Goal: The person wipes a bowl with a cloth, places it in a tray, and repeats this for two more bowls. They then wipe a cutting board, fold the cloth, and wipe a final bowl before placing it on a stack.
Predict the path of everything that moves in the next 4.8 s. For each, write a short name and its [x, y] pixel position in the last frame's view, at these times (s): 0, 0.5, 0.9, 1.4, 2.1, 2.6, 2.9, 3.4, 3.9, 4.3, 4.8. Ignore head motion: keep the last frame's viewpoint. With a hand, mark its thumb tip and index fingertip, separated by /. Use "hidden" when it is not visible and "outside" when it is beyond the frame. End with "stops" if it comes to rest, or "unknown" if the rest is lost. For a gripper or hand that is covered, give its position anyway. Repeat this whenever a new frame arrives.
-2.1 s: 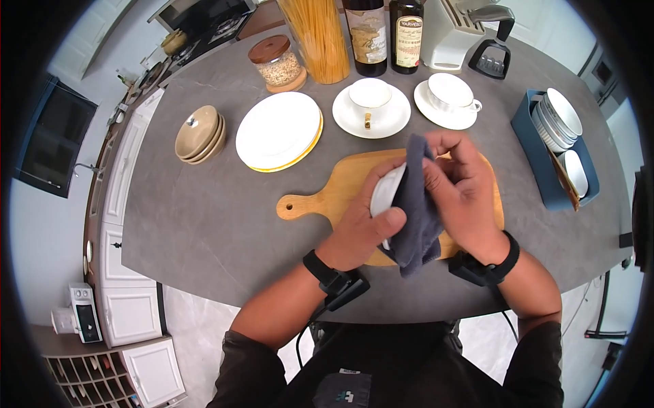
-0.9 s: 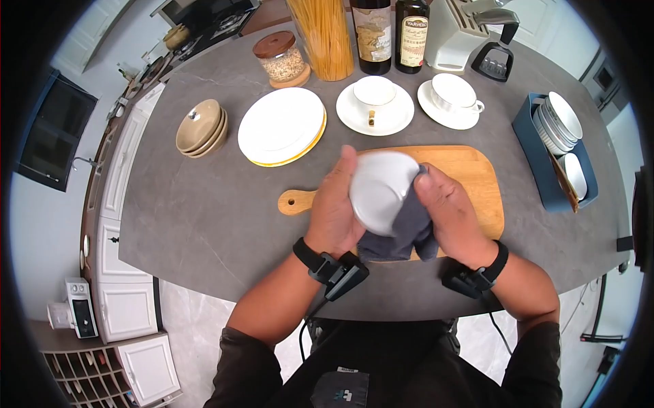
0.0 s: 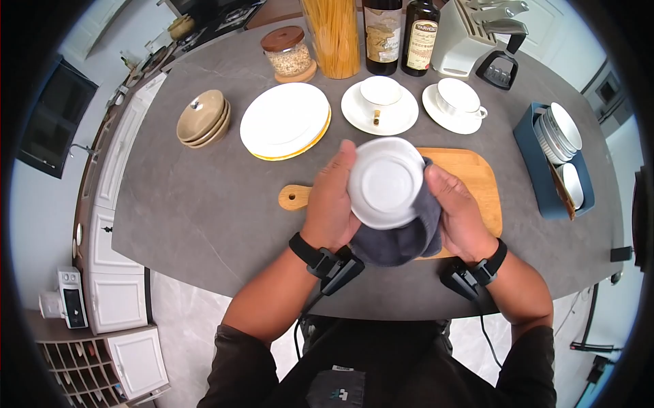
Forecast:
small white bowl: [386, 183] [400, 205] [399, 199] [389, 182] [393, 185] [412, 203] [396, 191] [387, 184] [375, 168] [373, 165] [429, 232]
dark grey cloth: [404, 233] [407, 248] [410, 247] [404, 236] [405, 240] [408, 254] [407, 245] [411, 220] [386, 204] [420, 208] [420, 208]
left hand: [344, 141]/[380, 145] [362, 152]/[391, 161] [358, 151]/[389, 161] [347, 143]/[383, 149] [348, 146]/[385, 151] [368, 154]/[398, 162] [354, 149]/[388, 158] [352, 149]/[381, 156] [343, 145]/[376, 153] [315, 131]/[359, 133] [375, 159]/[380, 197]
right hand: [432, 160]/[399, 165] [435, 167]/[403, 170] [437, 166]/[403, 169] [433, 168]/[401, 163] [437, 162]/[403, 163] [437, 160]/[411, 168] [433, 160]/[406, 165] [422, 187]/[421, 154] [401, 231]/[388, 206] [440, 179]/[440, 159] [471, 253]/[462, 256]

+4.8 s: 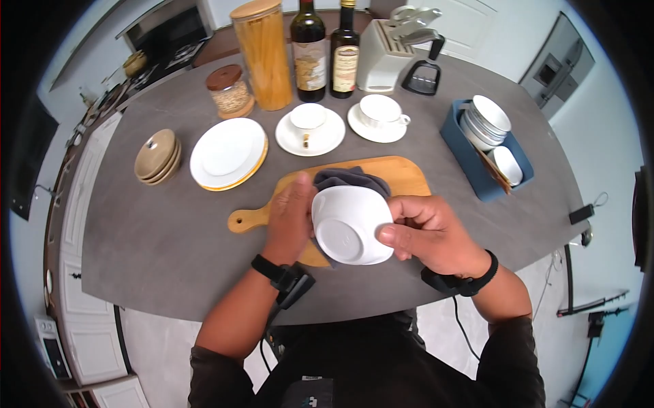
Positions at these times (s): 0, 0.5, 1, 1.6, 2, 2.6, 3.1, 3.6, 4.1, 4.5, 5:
small white bowl: [352, 224] [519, 150] [508, 164] stops
dark grey cloth: [352, 181] [352, 181] [352, 181] [352, 181] [317, 238] [315, 194] [369, 233] [388, 186] [272, 217] [345, 199] [416, 231]
left hand: [301, 174]/[310, 206] [309, 174]/[308, 205] [315, 178]/[310, 206] [313, 177]/[308, 204] [305, 176]/[302, 202] [275, 161]/[278, 187] [262, 182]/[259, 197] [253, 234]/[255, 212] [246, 234]/[239, 208] [250, 236]/[241, 214] [249, 235]/[242, 214]
right hand: [383, 229]/[379, 235] [530, 158]/[530, 154] [535, 180]/[527, 176] [414, 227]/[413, 197] [356, 265]/[351, 244] [331, 218]/[306, 178] [396, 252]/[374, 230] [393, 195]/[392, 167] [269, 240]/[257, 217] [359, 206]/[352, 185] [421, 246]/[426, 223]

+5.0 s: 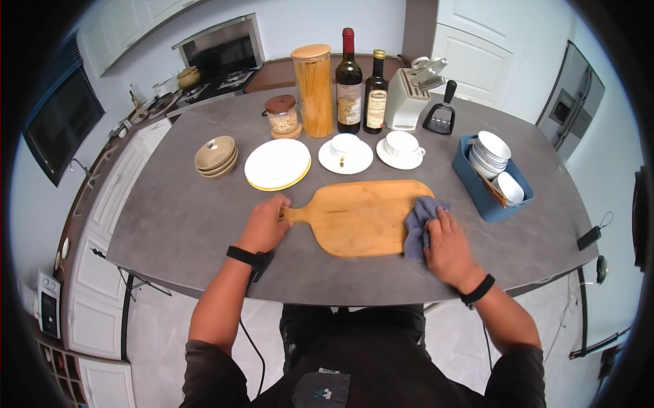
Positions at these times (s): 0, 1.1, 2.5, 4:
dark grey cloth: [420, 224] [465, 246] [320, 217] [143, 265]
left hand: [289, 223]/[286, 205] [287, 216]/[295, 200] [273, 213]/[277, 194] [134, 261]/[129, 262]
right hand: [427, 247]/[431, 226] [471, 265]/[464, 249] [327, 179]/[326, 174] [406, 233]/[402, 219]

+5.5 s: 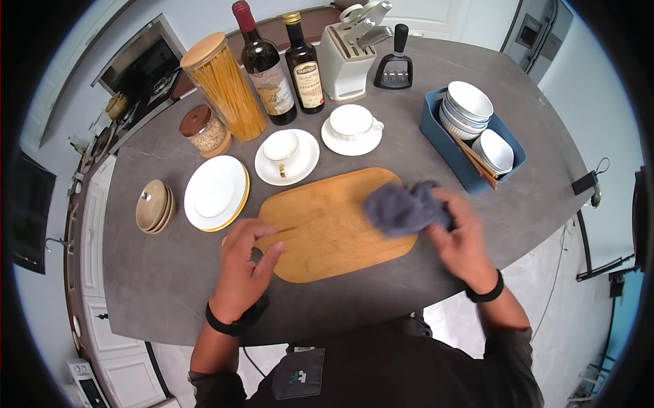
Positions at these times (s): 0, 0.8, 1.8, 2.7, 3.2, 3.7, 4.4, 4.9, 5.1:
dark grey cloth: [406, 208] [411, 166] [506, 240] [424, 191] [387, 206] [328, 244] [377, 224] stops
left hand: [280, 248]/[269, 231] [244, 260]/[253, 236] [241, 274]/[247, 248] [248, 267]/[252, 242] [248, 267]/[253, 241] [250, 270]/[254, 245] stops
right hand: [428, 224]/[429, 192] [417, 195]/[410, 173] [521, 240]/[526, 229] [425, 205]/[434, 189] [376, 241]/[368, 203] [323, 291]/[299, 269] [477, 221]/[483, 220] [501, 192]/[510, 177] [497, 192]/[509, 179]

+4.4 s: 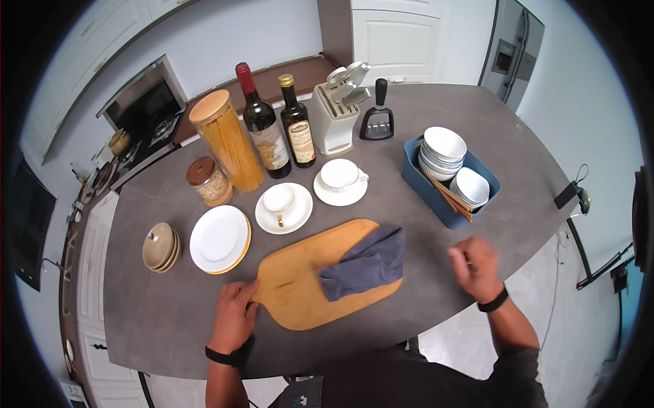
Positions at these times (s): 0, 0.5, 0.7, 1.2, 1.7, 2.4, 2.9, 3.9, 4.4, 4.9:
blue plastic tray with dishes: [450, 181] [451, 182] [455, 182] [456, 148] [454, 143] stops
white teacup with white handle and saucer: [340, 180] [340, 180] [340, 180] [340, 180] [340, 180] [340, 180] [340, 180] [341, 180] [369, 180] [352, 183]
right hand: [451, 251]/[457, 250] [477, 222]/[483, 208] [473, 223]/[483, 210] [469, 176]/[478, 167] [471, 172]/[480, 162] [441, 163]/[445, 137] [454, 155]/[456, 152] [362, 188]/[362, 193] [388, 192]/[387, 195] [362, 140]/[382, 122]

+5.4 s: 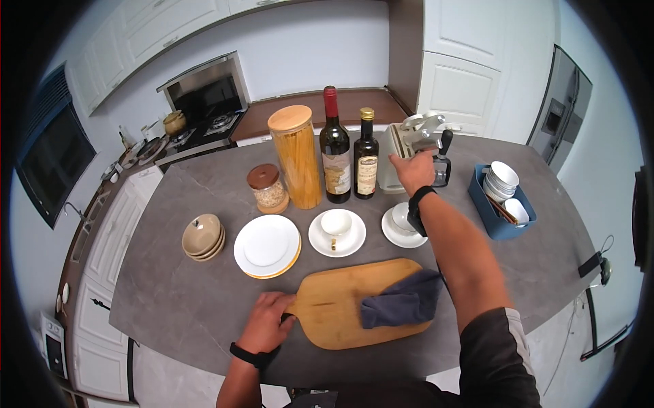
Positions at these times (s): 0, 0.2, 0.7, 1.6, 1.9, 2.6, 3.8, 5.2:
right hand: [392, 158]/[419, 151] [394, 157]/[423, 153] [394, 153]/[423, 149] [396, 170]/[420, 162] [391, 155]/[422, 147] [407, 167]/[431, 155] [436, 151]/[442, 154] [374, 103]/[377, 89]

